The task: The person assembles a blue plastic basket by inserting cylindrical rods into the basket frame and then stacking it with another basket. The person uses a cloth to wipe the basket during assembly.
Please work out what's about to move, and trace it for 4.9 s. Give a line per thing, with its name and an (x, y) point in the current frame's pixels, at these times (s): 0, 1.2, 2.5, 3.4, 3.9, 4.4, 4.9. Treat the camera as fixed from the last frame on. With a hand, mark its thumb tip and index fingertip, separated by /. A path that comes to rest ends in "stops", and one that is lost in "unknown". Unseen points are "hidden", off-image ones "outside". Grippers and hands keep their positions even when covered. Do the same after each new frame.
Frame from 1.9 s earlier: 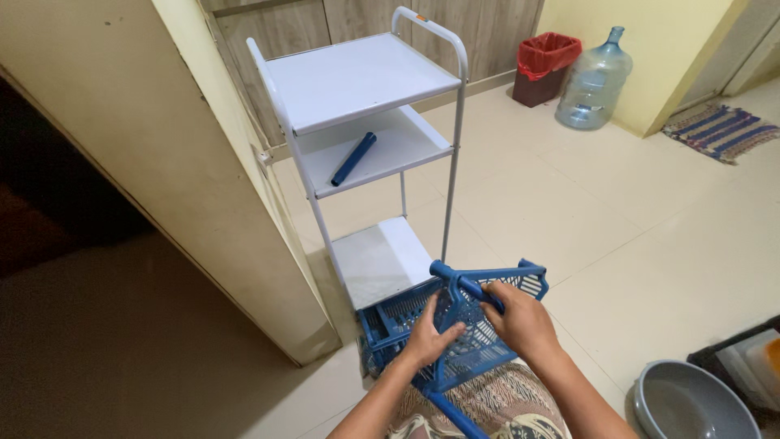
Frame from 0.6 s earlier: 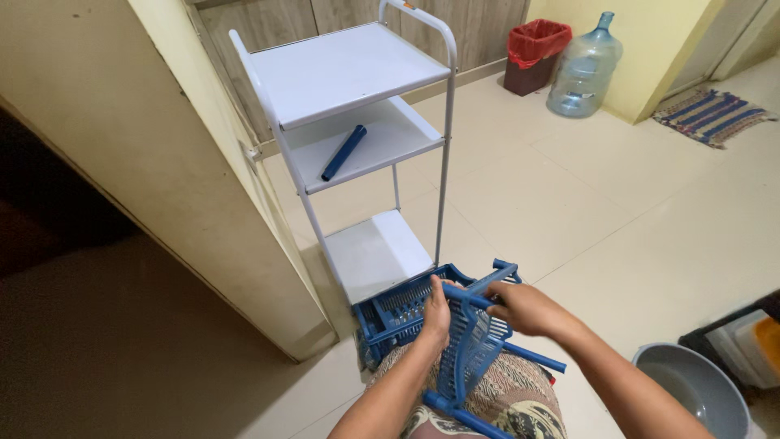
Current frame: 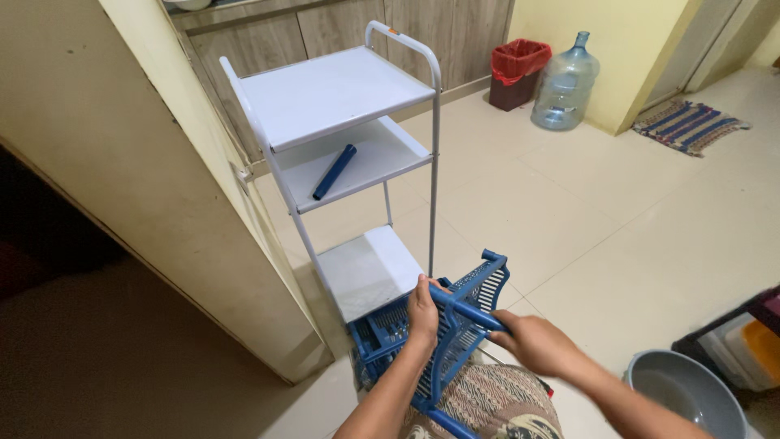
blue lattice-bottom basket: (463, 332) (442, 288) (459, 278) (475, 303) (435, 336) (403, 312) (406, 306)
blue cylindrical rod: (483, 318) (460, 315) (463, 354) (534, 335) hidden hidden hidden
blue cylindrical rod: (334, 172) (334, 172) (334, 172) (334, 172) (334, 172) (334, 172) (347, 181)
left hand: (419, 275)/(440, 287) (413, 262)/(424, 277) (398, 280)/(413, 288) (443, 328)/(451, 328) (402, 281)/(381, 263) (360, 270)/(350, 254) (375, 271)/(342, 249)
right hand: (492, 334)/(495, 322) (469, 327)/(473, 323) (457, 328)/(438, 340) (456, 295)/(461, 272) (412, 347)/(408, 324) (362, 183)/(341, 166) (354, 193)/(350, 178)

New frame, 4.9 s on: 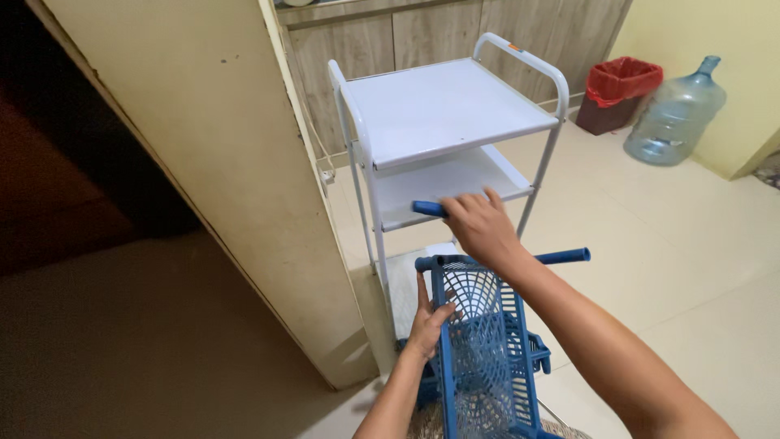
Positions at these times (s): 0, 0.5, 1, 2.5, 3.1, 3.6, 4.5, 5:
blue lattice-bottom basket: (480, 351) (525, 392) (540, 382) (544, 359) (567, 360) (535, 351) (648, 383) (632, 368)
blue slotted dish-rack basket: (478, 360) (478, 360) (478, 360) (478, 360) (478, 360) (478, 360) (498, 360) (508, 357)
blue cylindrical rod: hidden hidden outside outside outside outside outside (670, 434)
blue cylindrical rod: (444, 210) (532, 310) (604, 308) (608, 335) (643, 364) (548, 283) (590, 285) (551, 308)
left hand: (452, 306)/(418, 273) (510, 340)/(465, 288) (545, 339)/(506, 274) (545, 344)/(535, 276) (562, 356)/(552, 287) (517, 316)/(472, 268) (542, 396)/(524, 358) (485, 380)/(486, 363)
right hand: (449, 223)/(448, 207) (533, 320)/(535, 299) (610, 325)/(602, 298) (607, 337)/(596, 346) (630, 352)/(613, 363) (711, 367)/(707, 346) outside (673, 409)/(677, 417)

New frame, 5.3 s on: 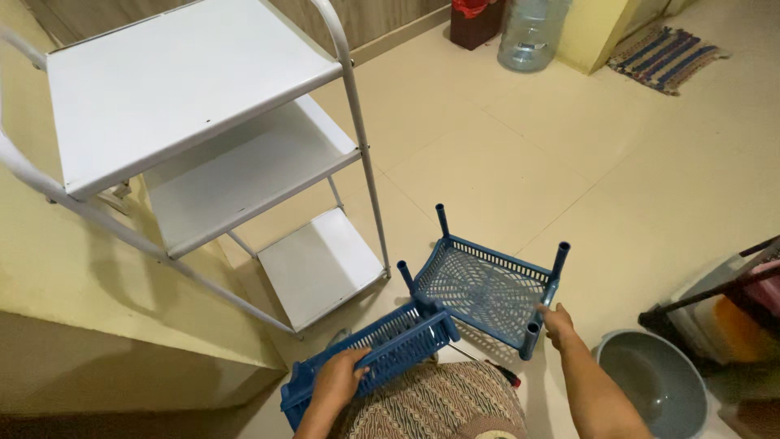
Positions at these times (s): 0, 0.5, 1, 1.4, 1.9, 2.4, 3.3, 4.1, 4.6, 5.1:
blue slotted dish-rack basket: (369, 360) (428, 382) (485, 371) (487, 387) (496, 294) (496, 260) (499, 266) (491, 287) stops
left hand: (366, 371)/(369, 349) (386, 394)/(411, 385) (424, 386)/(430, 354) (394, 342)/(397, 343) (414, 269)/(412, 272) (422, 248)/(415, 255) (424, 257)/(417, 261) (418, 304)/(411, 310) (405, 245)/(402, 250) (430, 246)/(430, 239)
right hand: (536, 301)/(559, 299) (553, 338)/(535, 337) (569, 384)/(586, 360) (574, 379)/(585, 360) (559, 358)/(556, 348) (558, 309)/(556, 299) (562, 311)/(559, 303) (567, 323)/(563, 313) (574, 299)/(575, 294) (553, 262)/(552, 261)

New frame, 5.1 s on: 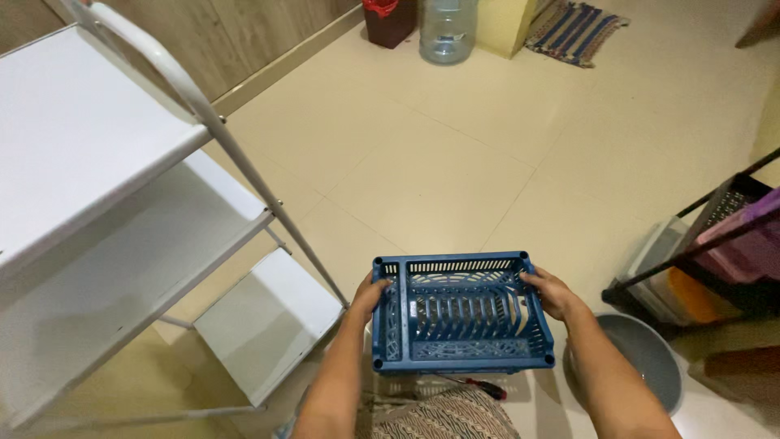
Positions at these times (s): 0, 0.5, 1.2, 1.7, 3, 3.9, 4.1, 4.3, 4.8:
blue lattice-bottom basket: (457, 341) (457, 341) (457, 341) (457, 341) (460, 332) (437, 294) (437, 294) (442, 289) (462, 413)
blue slotted dish-rack basket: (461, 313) (466, 311) (465, 311) (465, 311) (462, 312) (446, 250) (448, 250) (454, 246) (465, 288)
left hand: (389, 279)/(389, 269) (393, 282)/(384, 258) (389, 282)/(381, 263) (390, 283)/(384, 263) (387, 282)/(377, 260) (411, 327)/(391, 310) (381, 304)/(372, 280) (392, 305)/(393, 290) (437, 359)/(427, 328)
right hand: (519, 272)/(518, 268) (527, 283)/(525, 272) (523, 271)/(522, 268) (521, 272)/(519, 267) (514, 273)/(534, 248) (477, 326)/(488, 295) (479, 317)/(492, 292) (488, 316)/(498, 294) (569, 299)/(558, 292)

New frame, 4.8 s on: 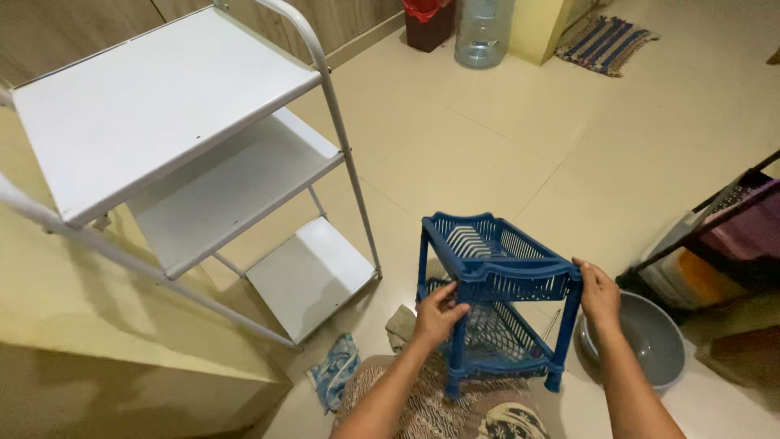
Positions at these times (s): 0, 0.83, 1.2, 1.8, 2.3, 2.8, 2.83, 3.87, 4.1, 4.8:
blue lattice-bottom basket: (490, 335) (498, 409) (501, 408) (493, 406) (484, 437) (480, 426) (480, 426) (504, 404) (499, 389) (483, 420)
blue slotted dish-rack basket: (494, 254) (498, 316) (502, 317) (487, 318) (466, 334) (476, 331) (476, 332) (491, 303) (523, 298) (505, 327)
blue cylindrical rod: (565, 327) (583, 379) (585, 386) (566, 408) (540, 437) (545, 427) (546, 426) (594, 388) (625, 398) (535, 394)
left hand: (466, 307)/(458, 283) (463, 371)/(472, 375) (465, 369)/(474, 373) (451, 390)/(424, 391) (527, 383)/(534, 355) (445, 340)/(445, 313) (439, 348)/(435, 315) (445, 381)/(433, 337) (402, 305)/(371, 276) (411, 356)/(403, 339)
right hand: (585, 264)/(576, 261) (481, 362)/(465, 345) (487, 364)/(469, 348) (548, 365)/(570, 317) (524, 392)/(535, 346) (530, 388)/(548, 337) (530, 388)/(550, 335) (589, 360)/(593, 313) (637, 347)/(629, 308) (596, 283)/(595, 259)

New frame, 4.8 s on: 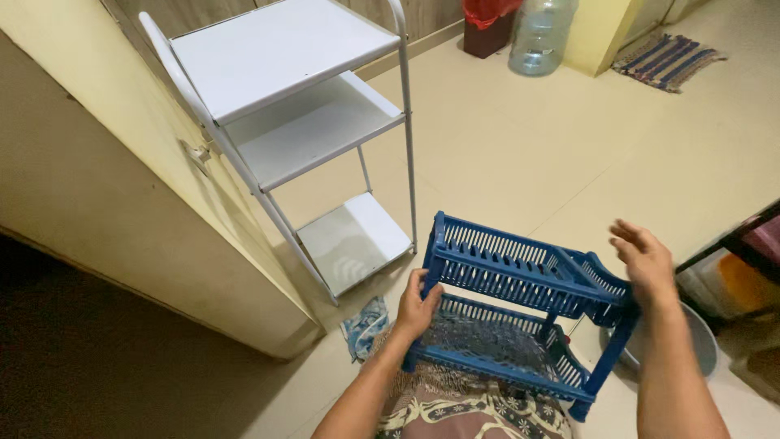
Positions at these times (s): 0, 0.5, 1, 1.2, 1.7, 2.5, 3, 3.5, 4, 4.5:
blue lattice-bottom basket: (497, 345) (509, 356) (508, 361) (510, 358) (491, 347) (476, 353) (480, 326) (470, 343) (477, 360) (491, 341)
blue slotted dish-rack basket: (526, 268) (519, 266) (518, 273) (520, 270) (507, 265) (494, 267) (502, 257) (496, 262) (510, 274) (527, 256)
blue cylindrical rod: hidden (419, 282) (419, 290) (418, 287) (415, 266) (414, 302) (426, 306) (463, 297) (472, 303) (479, 295)
blue cylindrical rod: (547, 327) hidden hidden hidden hidden hidden hidden (411, 263) (416, 268) (428, 241)
left hand: (439, 285)/(434, 272) (453, 309)/(441, 277) (460, 325)/(457, 281) (456, 324)/(454, 284) (473, 321)/(485, 282) (509, 336)/(516, 294) (453, 277)/(427, 241) (465, 297)/(464, 288) (473, 301)/(475, 306) (482, 293)/(485, 297)
right hand: (617, 239)/(617, 219) (469, 316)/(463, 262) (470, 324)/(467, 284) (466, 324)/(463, 285) (510, 302)/(495, 291) (519, 334)/(521, 301) (551, 330)/(555, 305) (503, 271)/(499, 238) (489, 274)/(484, 251) (494, 272)/(493, 245)

